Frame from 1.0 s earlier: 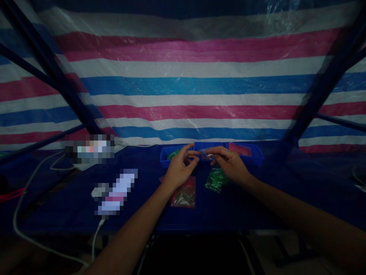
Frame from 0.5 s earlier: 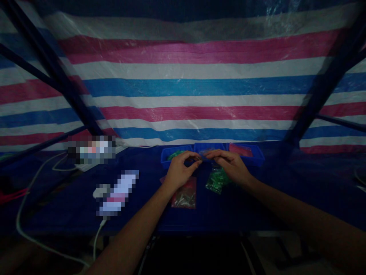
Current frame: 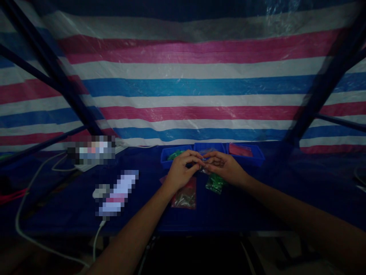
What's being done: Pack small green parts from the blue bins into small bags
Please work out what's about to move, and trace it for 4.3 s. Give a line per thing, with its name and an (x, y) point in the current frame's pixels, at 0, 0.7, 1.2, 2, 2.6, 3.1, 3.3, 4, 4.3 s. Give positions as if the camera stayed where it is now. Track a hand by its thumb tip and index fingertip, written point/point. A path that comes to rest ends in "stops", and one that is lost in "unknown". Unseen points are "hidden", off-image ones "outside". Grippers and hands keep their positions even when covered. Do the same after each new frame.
small clear zip bag: (204, 163) (205, 152) (209, 151) hidden hidden hidden hidden hidden hidden
small clear zip bag: hidden hidden hidden (199, 162) (203, 155) (203, 160) (203, 160) (200, 155) (203, 158)
left hand: (201, 164)/(205, 166) (190, 153)/(192, 147) (191, 156)/(196, 150) (196, 158)/(199, 151) (202, 163)/(204, 154) (202, 165)/(203, 152) (202, 165)/(204, 152) (198, 160)/(199, 152) (204, 163)/(204, 154)
right hand: (206, 167)/(204, 158) (212, 156)/(205, 151) (197, 180)/(190, 177) (203, 165)/(200, 163) (208, 162)/(209, 151) (207, 164)/(207, 155) (207, 165)/(206, 155) (210, 158)/(211, 152) (208, 160)/(209, 154)

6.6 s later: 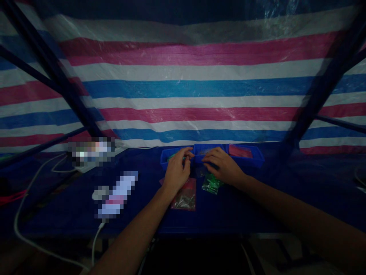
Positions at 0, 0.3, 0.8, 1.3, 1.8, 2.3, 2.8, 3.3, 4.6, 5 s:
left hand: (189, 158)/(194, 149) (191, 158)/(195, 149) (203, 167)/(204, 156) (202, 167)/(204, 156) (201, 171)/(203, 157) (202, 165)/(202, 154) (205, 167)/(205, 158) (204, 166)/(206, 158) (202, 165)/(204, 161) (201, 164)/(204, 158)
right hand: (206, 166)/(201, 163) (203, 183)/(196, 174) (207, 165)/(204, 162) (206, 166)/(204, 158) (205, 169)/(200, 160) (206, 166)/(204, 157) (207, 172)/(202, 162) (207, 169)/(205, 162) (206, 165)/(205, 163) (205, 165)/(205, 165)

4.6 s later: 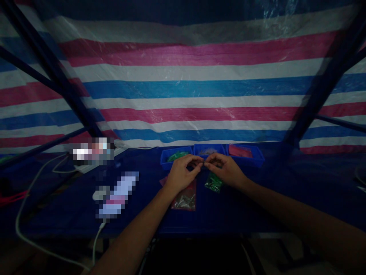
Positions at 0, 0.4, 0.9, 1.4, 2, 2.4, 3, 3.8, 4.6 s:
small clear zip bag: (204, 163) (203, 163) (203, 162) (203, 163) (200, 162) (198, 162) (202, 164) (204, 162) (209, 152)
left hand: (202, 165)/(205, 161) (201, 164)/(204, 158) (203, 165)/(206, 156) (202, 166)/(202, 148) (199, 160)/(205, 157) (196, 160)/(200, 156) (201, 168)/(203, 150) (203, 164)/(204, 150) (209, 174)/(211, 170)
right hand: (206, 165)/(205, 163) (206, 165)/(205, 165) (205, 166)/(204, 163) (206, 165)/(202, 163) (208, 165)/(201, 161) (205, 169)/(200, 164) (206, 167)/(201, 162) (208, 162)/(206, 158) (216, 151)/(214, 149)

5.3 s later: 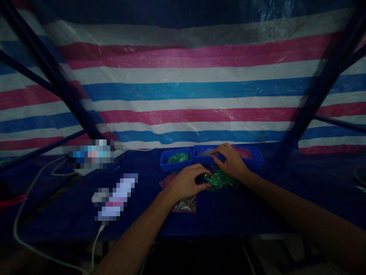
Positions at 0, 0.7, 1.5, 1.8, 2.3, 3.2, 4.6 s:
small bag of green parts: (214, 180) (204, 162) (206, 158) (201, 162) (202, 160) (204, 159) (181, 157)
small bag of green parts: (228, 180) (228, 180) (228, 180) (228, 180) (228, 180) (228, 180) (216, 178)
left hand: (211, 186)/(215, 176) (203, 167)/(202, 156) (202, 163)/(199, 152) (208, 170)/(207, 157) (202, 166)/(200, 150) (200, 164)/(201, 154) (183, 158)/(179, 151)
right hand: (214, 157)/(211, 156) (207, 167)/(205, 162) (209, 163)/(210, 158) (207, 171)/(204, 161) (206, 167)/(205, 160) (207, 164)/(207, 158) (204, 182)/(210, 170)

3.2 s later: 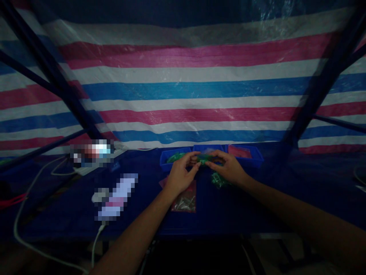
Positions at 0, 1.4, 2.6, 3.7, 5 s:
small bag of green parts: (204, 159) (181, 157) (175, 158) hidden hidden
small bag of green parts: (218, 180) (216, 177) (206, 168) (207, 159) (206, 155)
left hand: (200, 164)/(201, 154) (183, 158)/(179, 151) (201, 168)/(202, 152) (200, 162)/(200, 154) (204, 166)/(205, 154)
right hand: (207, 164)/(207, 158) (204, 182)/(210, 169) (209, 161)/(199, 158) (208, 160)/(211, 155) (208, 159)/(211, 156)

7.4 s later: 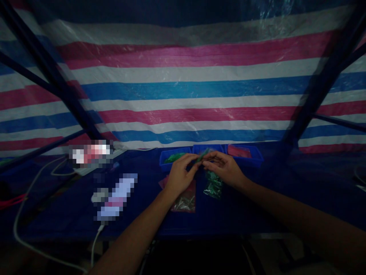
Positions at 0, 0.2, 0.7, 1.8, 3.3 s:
small bag of green parts: (200, 159) (199, 156) (208, 155) (208, 154) (203, 160)
left hand: (201, 164)/(203, 158) (197, 160)/(199, 154) (203, 165)/(202, 155) (206, 168)/(205, 154) (199, 162)/(197, 149)
right hand: (205, 165)/(205, 160) (206, 161)/(208, 153) (208, 158)/(212, 153) (207, 159)/(212, 155) (205, 164)/(204, 157)

